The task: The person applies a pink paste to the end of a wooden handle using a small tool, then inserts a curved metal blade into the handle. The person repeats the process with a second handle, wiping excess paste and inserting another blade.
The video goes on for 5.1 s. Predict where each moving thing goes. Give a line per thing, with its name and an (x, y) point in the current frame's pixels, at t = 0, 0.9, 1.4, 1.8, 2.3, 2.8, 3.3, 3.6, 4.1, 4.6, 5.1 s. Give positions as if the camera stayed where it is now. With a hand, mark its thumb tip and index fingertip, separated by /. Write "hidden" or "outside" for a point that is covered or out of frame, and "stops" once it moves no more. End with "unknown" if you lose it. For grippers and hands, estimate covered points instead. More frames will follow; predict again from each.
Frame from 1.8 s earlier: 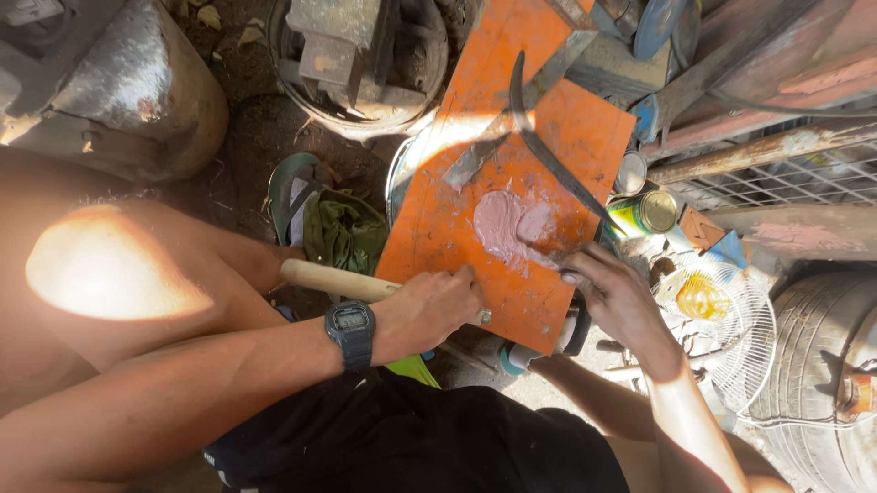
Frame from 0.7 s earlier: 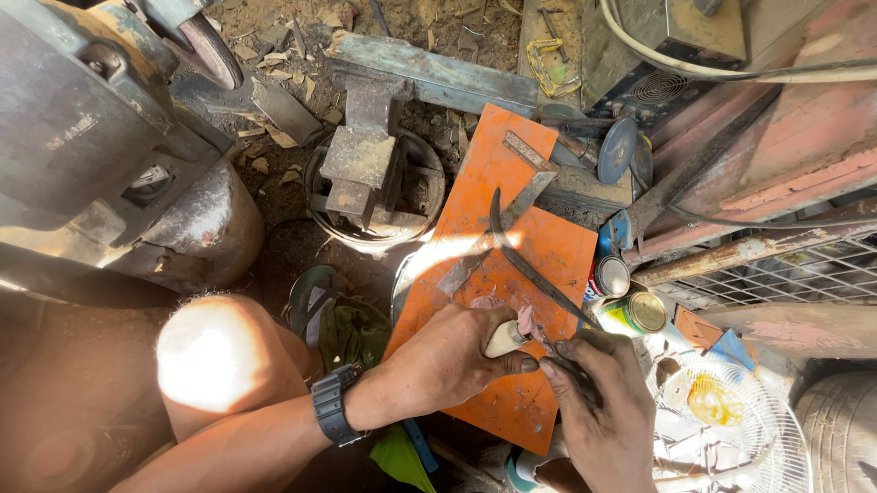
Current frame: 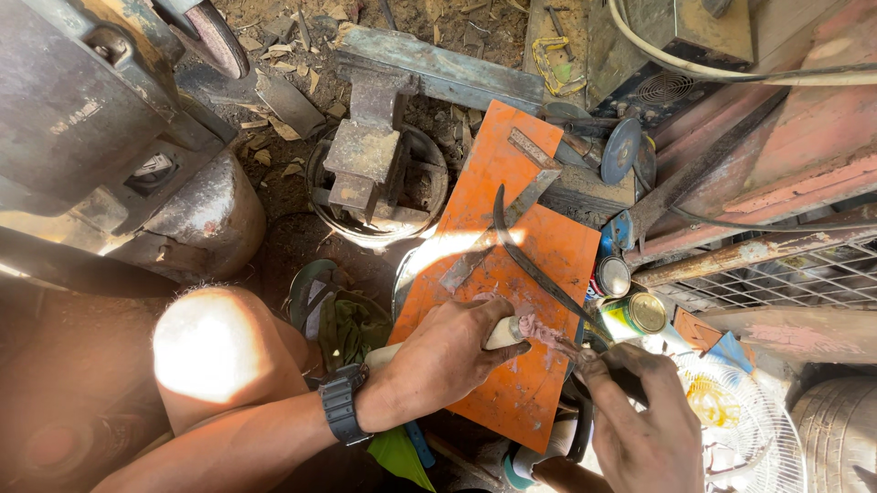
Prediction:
wooden handle: (449, 346) (489, 337) (472, 307) (451, 290) (442, 301) (472, 322) (477, 341) (476, 340) (473, 360) (486, 359) (508, 350)
flat metal spatula: (567, 348) (558, 342) (548, 352) (555, 380) stops
left hand: (519, 351)/(514, 324) (520, 350)/(517, 332) (504, 321)/(500, 304) (488, 296)/(480, 284) (493, 308)/(471, 301) (509, 348)/(500, 339) (500, 362)/(502, 349) (501, 364)/(499, 348) (496, 371)/(483, 367) (516, 379)/(492, 371) (543, 369)/(520, 369)
right hand: (594, 388)/(583, 363) (576, 372)/(567, 350) (541, 364)/(564, 333) (484, 440)/(500, 421) outside (506, 370)/(517, 312) (540, 373)/(560, 320) (524, 372)/(530, 333) (659, 334)/(651, 322) (571, 383)/(567, 387) (589, 375)/(576, 347)

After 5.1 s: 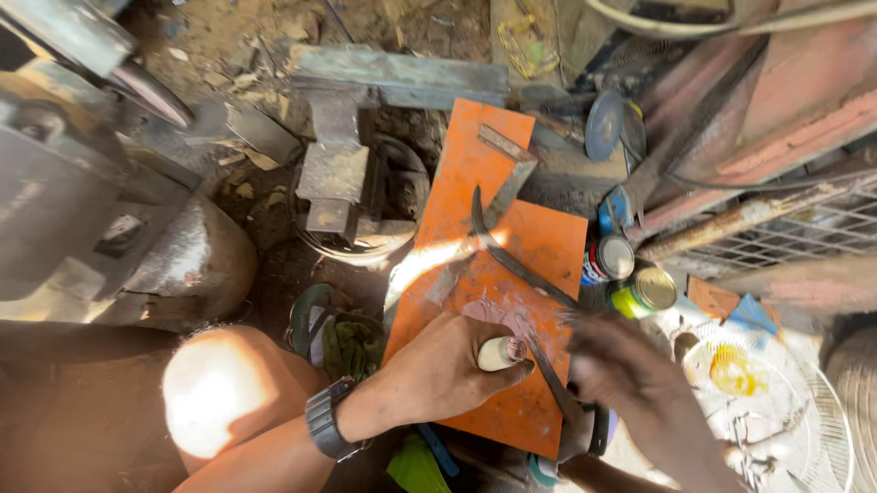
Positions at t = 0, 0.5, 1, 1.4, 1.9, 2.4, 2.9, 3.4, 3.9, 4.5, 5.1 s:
wooden handle: (489, 356) (479, 359) (441, 370) (443, 373) (475, 355) (457, 326) (464, 315) (460, 313) (460, 324) (476, 338) (460, 326)
flat metal spatula: (555, 383) (555, 383) (555, 383) (555, 383) (555, 383) (551, 365) (542, 349) (530, 353) (563, 350) (537, 357) (551, 343)
left hand: (526, 372)/(505, 373) (507, 382)/(505, 369) (498, 384)/(495, 380) (499, 391)/(501, 383) (498, 371)/(495, 362) (483, 338)/(471, 338) (474, 330)/(458, 337) (473, 324)/(463, 325) (480, 341)/(469, 344) (498, 353)/(487, 353) (483, 337)/(467, 348)
right hand: (583, 367)/(569, 337) (532, 396)/(532, 356) (554, 376)/(545, 353) (550, 381)/(529, 361) (544, 375)/(522, 353) (539, 386)/(556, 352) (579, 366)/(557, 344) (590, 369)/(541, 344) (579, 380)/(586, 355) (546, 373)/(561, 367) (563, 354)/(565, 340)

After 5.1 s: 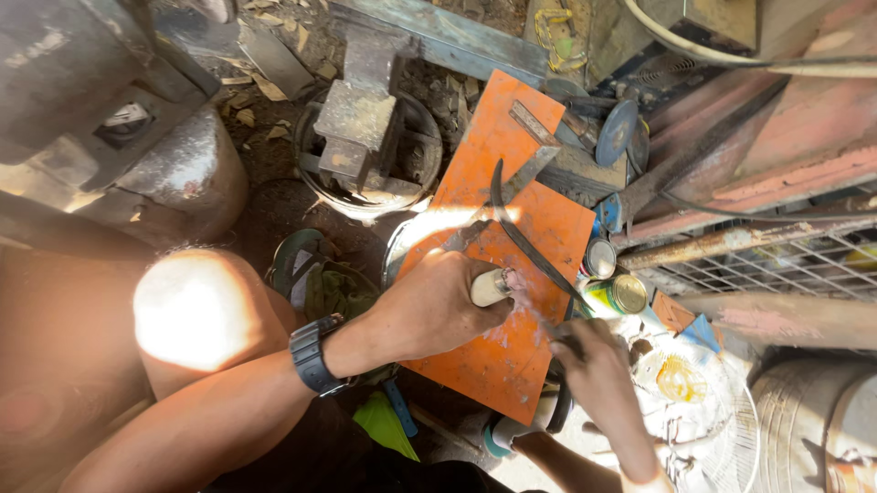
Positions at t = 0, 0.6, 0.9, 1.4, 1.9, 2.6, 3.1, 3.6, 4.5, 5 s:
wooden handle: (482, 290) (476, 298) (476, 298) (494, 304) (497, 309) (497, 321) (448, 326) (448, 333) (496, 324) (494, 323)
flat metal spatula: (551, 329) (537, 361) stops
left hand: (505, 305)/(484, 314) (511, 306)/(489, 315) (512, 308)/(495, 310) (528, 322)/(511, 321) (525, 327)/(510, 329) (526, 329)/(513, 332) (514, 346)/(507, 339) (507, 357)/(505, 351) (517, 346)/(510, 341) (522, 342)/(508, 341)
right hand: (556, 342)/(560, 329) (574, 356)/(570, 356) (556, 363)/(555, 365) (595, 340)/(595, 319) (524, 370)/(538, 311) (534, 380)/(534, 316) (535, 364)/(541, 329) (558, 362)/(549, 332) (543, 364)/(537, 330) (544, 369)/(553, 334)

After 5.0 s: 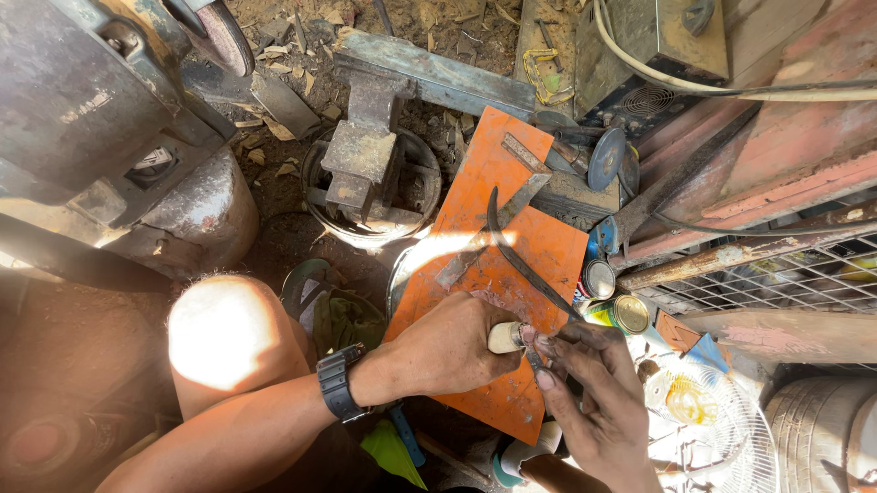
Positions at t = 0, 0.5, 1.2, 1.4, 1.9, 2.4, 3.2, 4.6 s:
wooden handle: (496, 338) (451, 339) (458, 347) (454, 345) (454, 348) (495, 344) (456, 346) (451, 347)

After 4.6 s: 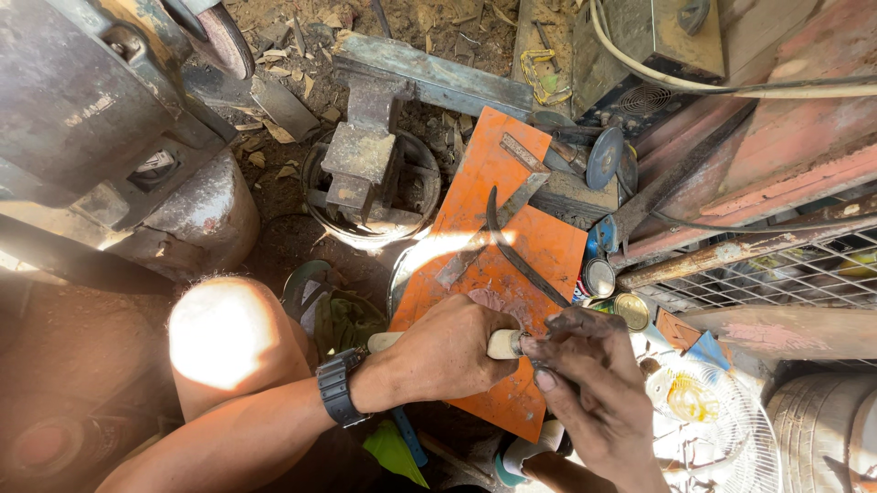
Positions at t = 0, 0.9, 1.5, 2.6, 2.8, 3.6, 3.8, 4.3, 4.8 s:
wooden handle: (449, 344) (454, 346) (454, 343) (399, 290) (363, 265) (201, 319) (200, 314) (198, 364) (157, 386)
curved metal blade: (517, 260) (517, 260) (517, 260) (550, 237) (468, 318) (297, 229) (275, 226) (265, 263) (255, 294)
olive green rag: (347, 323) (347, 323) (347, 323) (347, 323) (347, 323) (347, 323) (333, 325) (349, 345) (332, 452)
left hand: (515, 358)/(514, 350) (516, 366)/(510, 358) (510, 354)/(502, 351) (464, 288)/(453, 279) (414, 298)/(428, 274) (240, 245)/(266, 251) (231, 250)/(246, 247) (249, 296)/(259, 292) (225, 369)/(232, 373)
right hand: (542, 377)/(540, 344) (546, 377)/(539, 337) (541, 366)/(532, 345) (565, 273)/(567, 272) (473, 307)/(477, 307) (315, 379)/(317, 368) (341, 376)/(337, 372) (328, 379)/(353, 354) (427, 399)/(413, 357)

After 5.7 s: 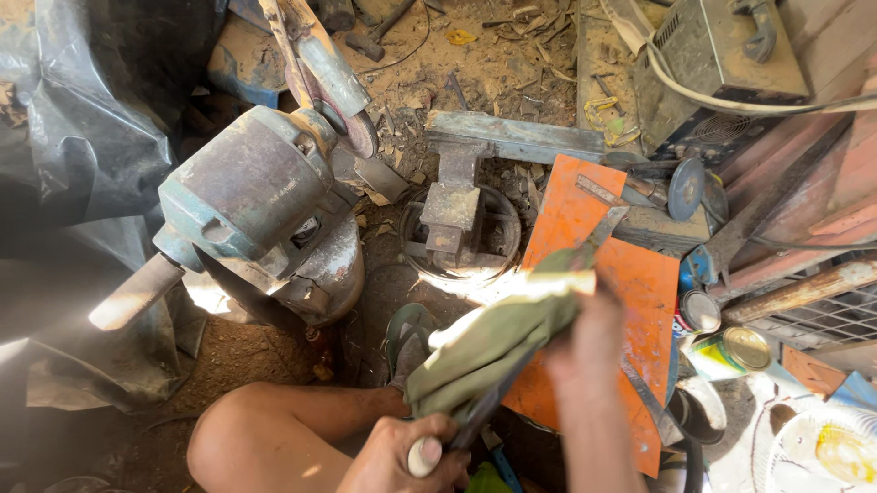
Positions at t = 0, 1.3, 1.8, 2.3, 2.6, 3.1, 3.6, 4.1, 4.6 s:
wooden handle: (423, 457) (382, 381) (510, 343) (486, 290) (477, 266) (494, 255) stops
curved metal blade: (482, 408) (412, 288) (572, 305) (591, 373) (758, 311) (724, 312) (697, 323) (695, 324) (678, 331)
olive green rag: (493, 342) (450, 385) (462, 398) stops
left hand: (464, 458)/(462, 443) (420, 357)/(410, 332) (543, 367)/(541, 336) (540, 270)/(533, 260) (518, 235)/(515, 236) (540, 250)/(526, 254) (530, 253)/(513, 256) (533, 253)/(512, 259) (534, 257)/(513, 265)
right hand: (574, 266)/(568, 263) (435, 402)/(435, 392) (579, 361)/(559, 312) (653, 386)/(631, 350) (679, 350)/(689, 335) (657, 334)/(670, 328) (647, 347)/(654, 335) (650, 344)/(656, 334) (632, 354)/(637, 342)

